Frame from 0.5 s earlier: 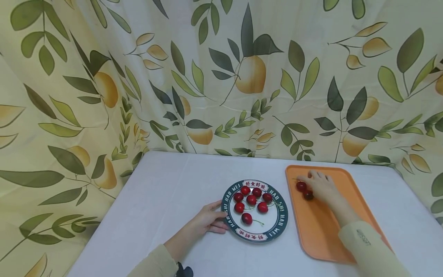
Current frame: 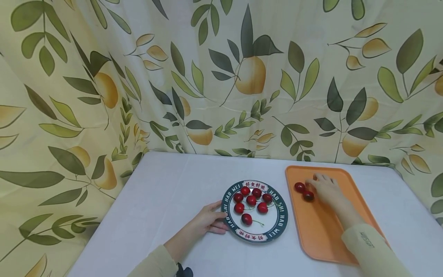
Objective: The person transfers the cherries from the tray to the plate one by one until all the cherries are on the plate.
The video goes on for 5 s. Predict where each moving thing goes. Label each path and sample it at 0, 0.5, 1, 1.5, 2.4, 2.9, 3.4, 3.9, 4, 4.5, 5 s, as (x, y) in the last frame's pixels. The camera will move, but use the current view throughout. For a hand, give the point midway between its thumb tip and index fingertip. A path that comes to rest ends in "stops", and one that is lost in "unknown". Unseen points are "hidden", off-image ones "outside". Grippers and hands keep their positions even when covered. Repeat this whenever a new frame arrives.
red cherry: (300, 187) (300, 187) (299, 186) (298, 185) (279, 182) (264, 195) (256, 205) (254, 208) stops

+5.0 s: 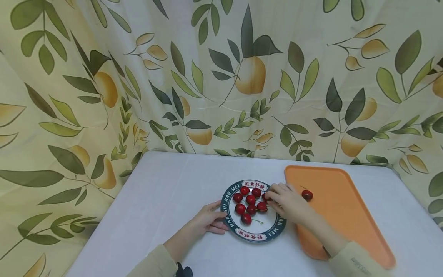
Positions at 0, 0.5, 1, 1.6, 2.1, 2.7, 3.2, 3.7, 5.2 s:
red cherry: (307, 195) (307, 195) (307, 195) (307, 195) (306, 195) (304, 192) (295, 181) (280, 188) (262, 218)
right hand: (274, 201) (301, 187) (316, 189) (318, 192) (322, 198) (318, 196) (311, 190) (296, 196) (277, 221)

